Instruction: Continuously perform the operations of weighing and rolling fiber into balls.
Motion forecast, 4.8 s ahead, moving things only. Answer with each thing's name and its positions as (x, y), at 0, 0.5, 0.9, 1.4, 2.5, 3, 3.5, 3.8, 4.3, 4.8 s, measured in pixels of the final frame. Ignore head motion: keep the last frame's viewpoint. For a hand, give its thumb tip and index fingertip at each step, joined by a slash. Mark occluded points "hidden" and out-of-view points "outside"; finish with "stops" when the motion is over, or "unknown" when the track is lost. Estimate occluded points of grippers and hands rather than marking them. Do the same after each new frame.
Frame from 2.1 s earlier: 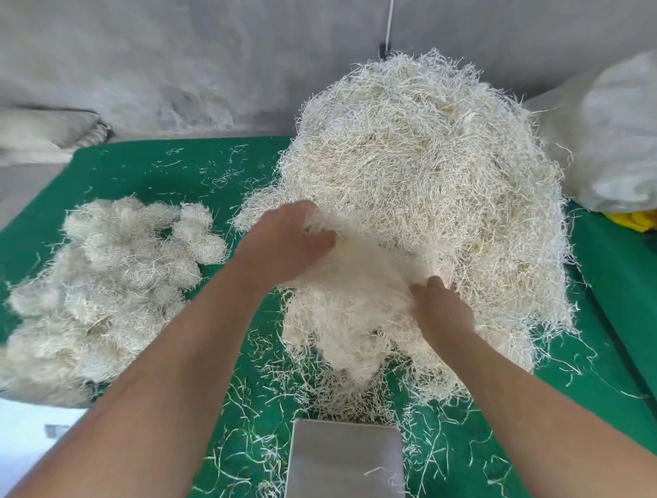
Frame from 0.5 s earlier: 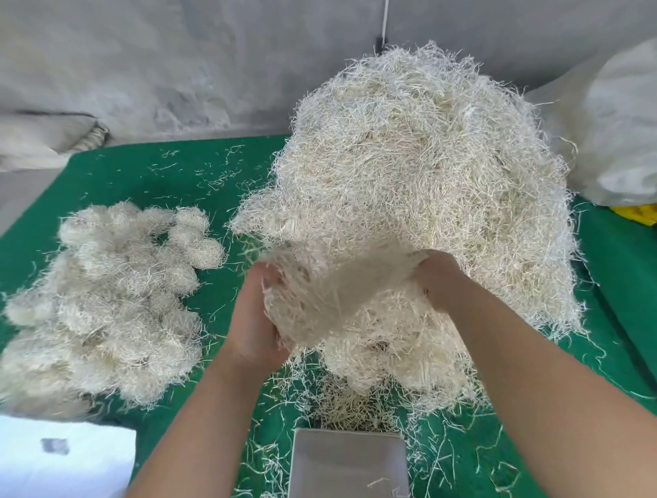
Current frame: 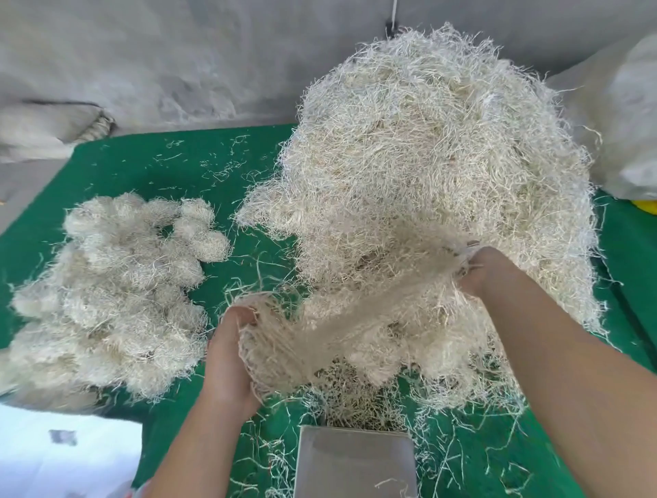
pale fiber bunch / ball: (293, 344) (290, 342) (328, 343) (297, 420) (345, 404) outside outside outside outside outside
left hand: (260, 315)/(275, 311) (258, 299)/(280, 301) (309, 324)/(322, 323) (306, 380)/(303, 350) (335, 389)/(329, 373) (340, 474)/(329, 457) (294, 468)/(288, 451) (324, 494)/(316, 448) outside/(341, 478) outside/(322, 442)
right hand: (463, 262)/(450, 260) (402, 310)/(409, 219) (395, 298)/(377, 282) (449, 255)/(437, 234) (381, 379)/(380, 318) (375, 455)/(377, 450) (372, 488)/(375, 445) (394, 466)/(398, 422) outside/(357, 456) outside/(362, 443)

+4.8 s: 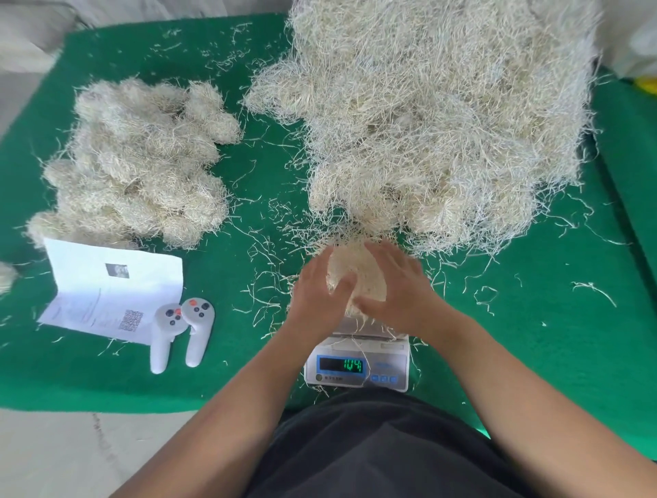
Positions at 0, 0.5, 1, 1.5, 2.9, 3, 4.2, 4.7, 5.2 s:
pale fiber bunch / ball: (356, 275) (354, 190) (391, 108) (383, 99) (365, 124) (364, 125) (177, 114) (241, 134) (241, 134)
left hand: (353, 271)/(335, 243) (346, 194)/(343, 198) (382, 116)/(376, 102) (380, 76)/(418, 126) (354, 110)/(377, 128) (368, 121)/(385, 125) (182, 148)/(177, 95) (290, 186)/(293, 168) (362, 222)/(359, 212)
right hand: (354, 302)/(366, 240) (344, 220)/(364, 180) (386, 126)/(378, 140) (369, 81)/(352, 132) (371, 89)/(326, 103) (365, 102)/(328, 132) (339, 191)/(347, 179) (394, 184)/(408, 146) (389, 225)/(381, 198)

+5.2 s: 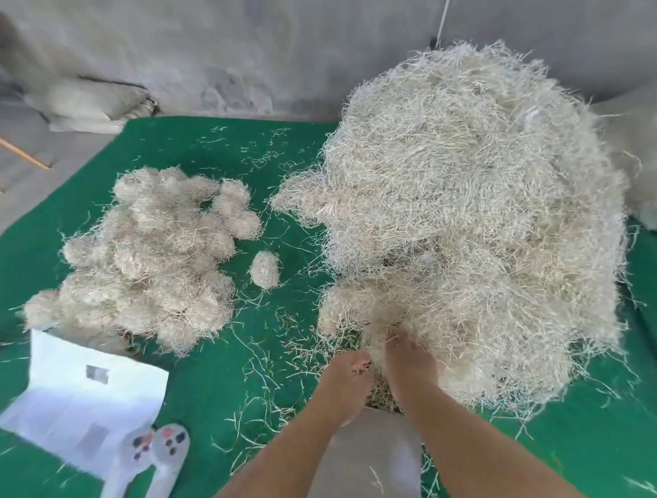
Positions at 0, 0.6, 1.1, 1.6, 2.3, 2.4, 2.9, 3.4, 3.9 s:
pale fiber bunch / ball: (382, 334) (385, 338) (352, 351) (391, 366) (353, 372) (352, 378) (373, 401) (353, 318) (348, 404)
left hand: (372, 371)/(370, 354) (378, 339)/(386, 335) (337, 305)/(360, 315) (376, 365)/(393, 356) (334, 352)/(350, 357) (340, 349)/(355, 356) (392, 368)/(378, 327) (348, 317)/(346, 303) (377, 364)/(364, 375)
right hand: (402, 365)/(395, 330) (367, 389)/(383, 355) (407, 376)/(399, 355) (400, 372)/(410, 313) (449, 330)/(440, 315) (450, 320)/(439, 318) (424, 320)/(416, 316) (418, 328)/(441, 350) (426, 304)/(427, 314)

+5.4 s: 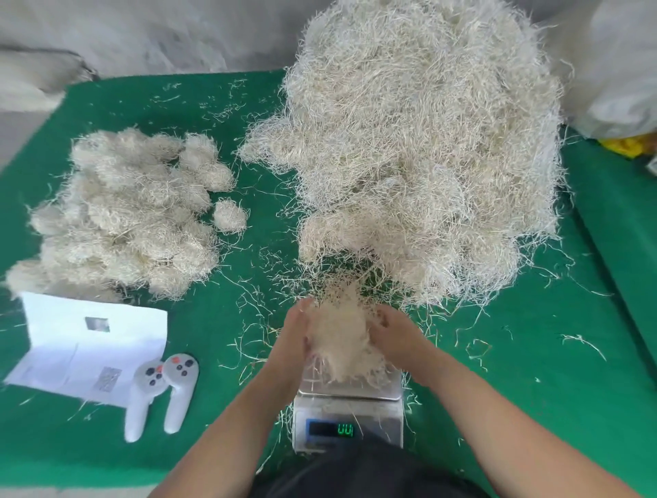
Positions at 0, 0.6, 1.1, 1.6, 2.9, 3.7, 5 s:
pale fiber bunch / ball: (342, 334) (349, 336) (349, 336) (340, 333) (372, 215) (346, 209) (303, 262)
left hand: (315, 309)/(326, 309) (318, 322)/(291, 287) (338, 339)/(342, 308) (332, 332)/(320, 303) (390, 167)/(420, 199) (369, 222)/(371, 210) (294, 223)/(301, 224)
right hand: (364, 319)/(364, 322) (356, 335)/(365, 296) (357, 355)/(358, 293) (337, 375)/(349, 295) (382, 146)/(357, 200) (348, 198)/(336, 190) (425, 195)/(429, 215)

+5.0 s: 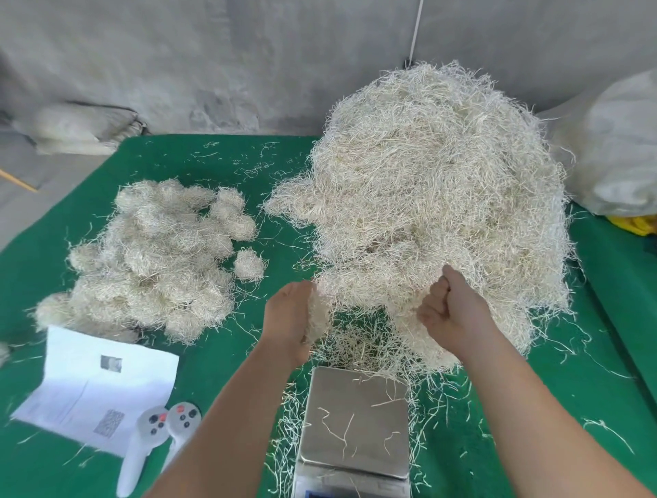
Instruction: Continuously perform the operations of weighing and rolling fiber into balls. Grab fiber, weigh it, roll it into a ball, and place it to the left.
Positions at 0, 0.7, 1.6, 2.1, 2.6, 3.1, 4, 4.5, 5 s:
pale fiber bunch / ball: (315, 316) (353, 310) (276, 258) (241, 234) stops
pale fiber bunch / ball: hidden hidden hidden hidden (365, 290) (366, 285) (364, 268) (327, 277) (370, 312)
left hand: (312, 283)/(319, 284) (346, 286)/(335, 288) (187, 221)/(165, 178) (316, 316)/(318, 288) (340, 330)/(329, 282) (346, 307)/(330, 290) (380, 272)/(378, 264) unknown
right hand: (436, 266)/(440, 286) (396, 267)/(421, 263) (346, 327)/(348, 291) (376, 345)/(377, 315) (406, 370)/(404, 324) (438, 359)/(451, 345) (358, 308)/(355, 272) (367, 308)/(356, 282) (382, 312)/(386, 301)

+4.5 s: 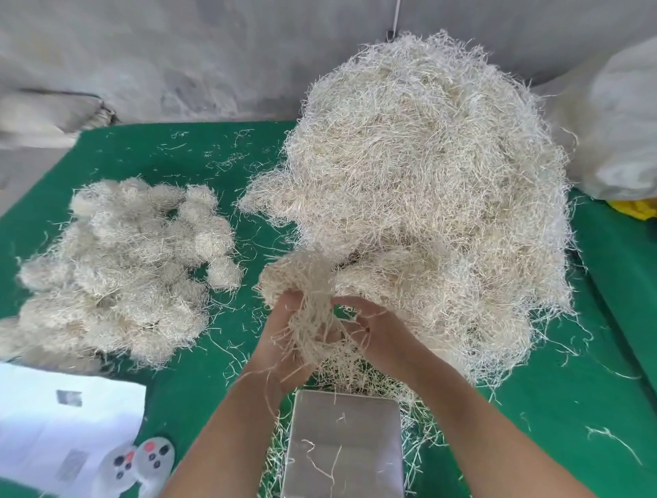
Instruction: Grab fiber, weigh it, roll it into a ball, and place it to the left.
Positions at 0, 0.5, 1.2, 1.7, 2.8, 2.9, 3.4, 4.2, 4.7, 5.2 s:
pale fiber bunch / ball: (305, 293) (354, 337) (332, 452) (337, 451) stops
loose pale fiber tuft: hidden hidden hidden hidden hidden hidden (438, 372) (386, 296) (365, 308) (339, 327)
right hand: (352, 327)/(338, 297) (367, 340)/(371, 324) (385, 428)/(382, 413) (337, 466)/(347, 403) (338, 466)/(344, 404) (350, 451)/(353, 401) (436, 405)/(436, 400) (411, 341)/(402, 332) (386, 339)/(374, 292) (412, 310)/(402, 299)

